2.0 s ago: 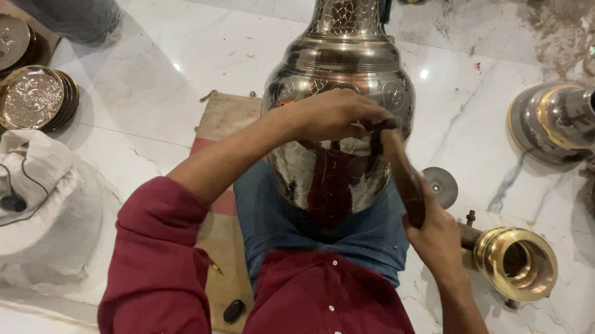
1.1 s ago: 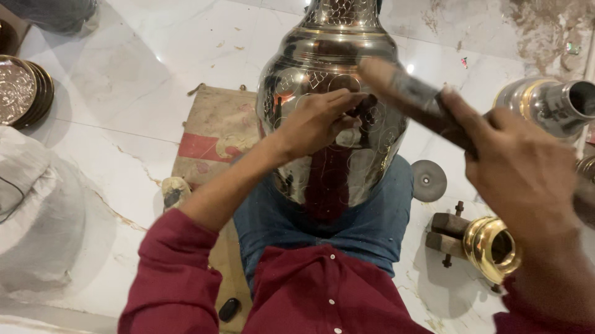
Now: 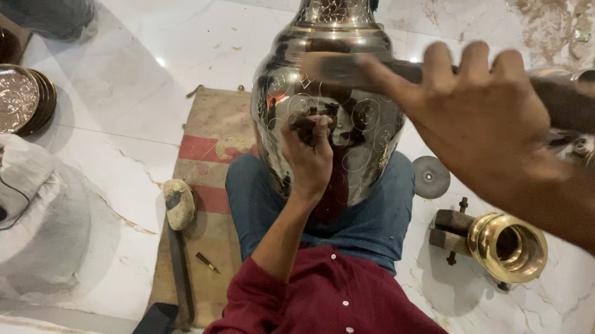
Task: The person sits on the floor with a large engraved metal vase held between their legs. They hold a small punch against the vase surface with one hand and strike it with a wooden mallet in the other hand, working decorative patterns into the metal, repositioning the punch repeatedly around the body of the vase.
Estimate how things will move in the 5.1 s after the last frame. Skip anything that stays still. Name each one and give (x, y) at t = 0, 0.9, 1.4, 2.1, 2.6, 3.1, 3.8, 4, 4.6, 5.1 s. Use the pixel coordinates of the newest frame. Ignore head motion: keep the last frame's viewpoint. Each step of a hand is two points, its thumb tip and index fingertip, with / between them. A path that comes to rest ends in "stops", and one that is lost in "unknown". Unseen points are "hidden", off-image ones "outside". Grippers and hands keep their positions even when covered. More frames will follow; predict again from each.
flat wooden mallet: (437, 82) (428, 110) (499, 157) (470, 148) (432, 103) (391, 130) (341, 93) (350, 101) (439, 136) (452, 199)
small dark metal punch: (307, 123) (345, 111) (371, 125) (367, 120) (338, 116) (309, 154) (309, 130) (313, 128) (371, 127) (377, 150)
left hand: (324, 120)/(308, 114) (352, 124)/(357, 98) (357, 134)/(381, 115) (356, 135)/(379, 108) (348, 128)/(348, 105) (320, 139)/(311, 133) (329, 128)/(315, 119) (332, 128)/(322, 122) (359, 140)/(377, 116) (363, 152)/(390, 137)
right hand: (426, 94)/(369, 61) (451, 132)/(448, 76) (436, 170)/(467, 150) (446, 169)/(472, 136) (444, 138)/(434, 100) (379, 124)/(296, 109) (415, 119)/(359, 81) (416, 116)/(353, 88) (452, 167)/(479, 133) (426, 200)/(461, 183)

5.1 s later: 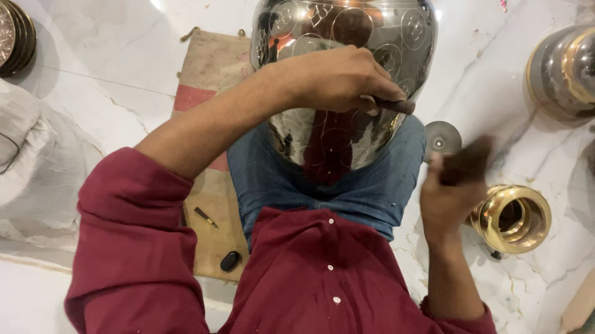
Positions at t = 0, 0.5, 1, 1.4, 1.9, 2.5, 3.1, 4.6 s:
flat wooden mallet: (467, 162) (443, 125) (491, 119) (434, 47) (365, 49) (462, 43) (378, 54) (425, 154)
small dark metal punch: (392, 105) (397, 72) (386, 71) (334, 64) (312, 101) (322, 81) (324, 94) (186, 19)
left hand: (376, 106)/(409, 90) (379, 90)/(412, 58) (367, 84)/(402, 60) (347, 75)/(348, 47) (331, 93)/(319, 88) (343, 76)/(323, 65) (342, 80)/(335, 68) (211, 9)/outside
right hand: (436, 163)/(480, 145) (437, 157)/(461, 118) (459, 128)/(503, 94) (482, 74)/(469, 2) (422, 60)/(329, 42) (491, 67)/(426, 19) (457, 62)/(373, 12) (406, 173)/(444, 154)

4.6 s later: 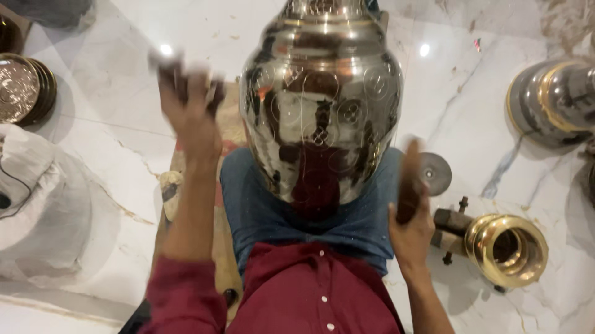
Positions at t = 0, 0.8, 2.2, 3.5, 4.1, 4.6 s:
flat wooden mallet: (409, 186) (417, 182) (370, 17) (460, 41) (430, 133) (478, 50)
small dark metal punch: (184, 82) (208, 104) (311, 74) (358, 73) stops
left hand: (205, 73)/(187, 55) (234, 101)/(220, 89) (333, 75)/(316, 65) (359, 91)/(366, 64) (362, 91)/(375, 67) (345, 87)/(362, 65)
right hand: (393, 205)/(427, 186) (396, 199)/(417, 182) (419, 23)/outside (435, 103)/(446, 58) (434, 162)/(452, 125) (445, 103)/(464, 56)

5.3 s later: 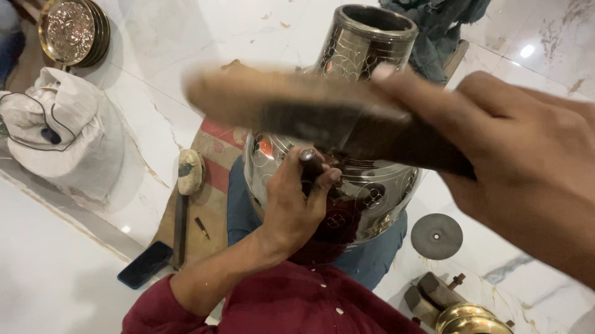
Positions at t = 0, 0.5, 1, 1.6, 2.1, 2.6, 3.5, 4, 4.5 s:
flat wooden mallet: (363, 125) (524, 76) (398, 80) (390, 99) (420, 130) (453, 175) (536, 235) (432, 123) (368, 131)
small dark metal punch: (311, 167) (346, 146) (321, 158) (319, 160) (338, 156) (389, 164) (377, 158) (332, 157) (319, 169)
left hand: (336, 169)/(319, 157) (358, 159)/(354, 122) (341, 167)/(331, 153) (343, 165)/(328, 151) (353, 163)/(350, 139) (382, 183)/(397, 154) (369, 179)/(392, 137) (349, 173)/(341, 148) (340, 175)/(327, 161)
right hand: (451, 146)/(397, 96) (484, 138)/(507, 87) (448, 133)/(406, 79) (448, 130)/(421, 48) (465, 143)/(453, 75) (468, 203)/(511, 169) (479, 228)/(510, 220) (486, 175)/(464, 110) (461, 180)/(419, 117)

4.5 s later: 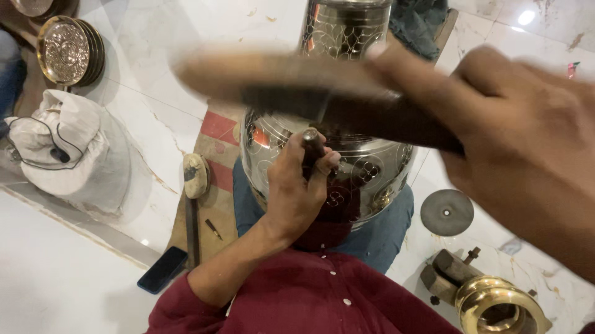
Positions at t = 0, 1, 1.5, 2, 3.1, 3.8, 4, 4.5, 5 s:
flat wooden mallet: (353, 104) (480, 151) (490, 183) (458, 214) (565, 248) (278, 122) (361, 119) (489, 251) (515, 277)
small dark metal punch: (312, 150) (380, 148) (386, 148) (181, 86) (383, 162) (290, 162) (307, 137) (380, 135) (384, 172)
left hand: (334, 154)/(319, 141) (365, 166)/(397, 138) (372, 167)/(394, 138) (207, 88)/(184, 70) (364, 174)/(401, 149) (315, 152)/(303, 138) (329, 150)/(321, 137) (365, 164)/(398, 136) (359, 183)/(402, 174)
right hand: (451, 141)/(400, 81) (460, 184)/(503, 144) (468, 203)/(525, 164) (435, 240)/(483, 224) (493, 250)/(539, 238) (382, 178)/(325, 113) (452, 190)/(398, 122) (424, 260)/(495, 247) (452, 254)/(482, 257)

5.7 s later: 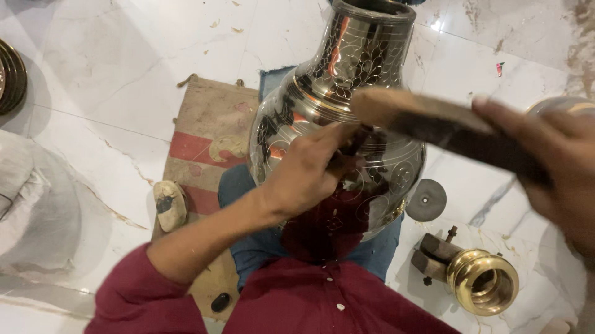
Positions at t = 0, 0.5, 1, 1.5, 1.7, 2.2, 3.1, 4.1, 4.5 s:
flat wooden mallet: (460, 135) (349, 95) (408, 51) (411, 90) (484, 97) (482, 180) (503, 196) (332, 171) (390, 103)
small dark metal punch: (351, 144) (316, 163) (304, 155) (330, 139) (358, 143) (397, 160) (396, 161) (317, 197) (319, 159)
left hand: (361, 159)/(363, 133) (338, 163)/(321, 152) (330, 153)/(314, 148) (349, 152)/(338, 138) (363, 162)/(366, 135) (383, 177)/(403, 154) (382, 177)/(412, 151) (339, 172)/(324, 157) (345, 160)/(328, 145)
right hand: (494, 163)/(498, 95) (437, 125)/(380, 68) (396, 93)/(367, 5) (471, 125)/(425, 63) (470, 156)/(477, 91) (474, 209)/(518, 177) (492, 219)/(540, 184) (443, 185)/(368, 142) (438, 149)/(439, 84)

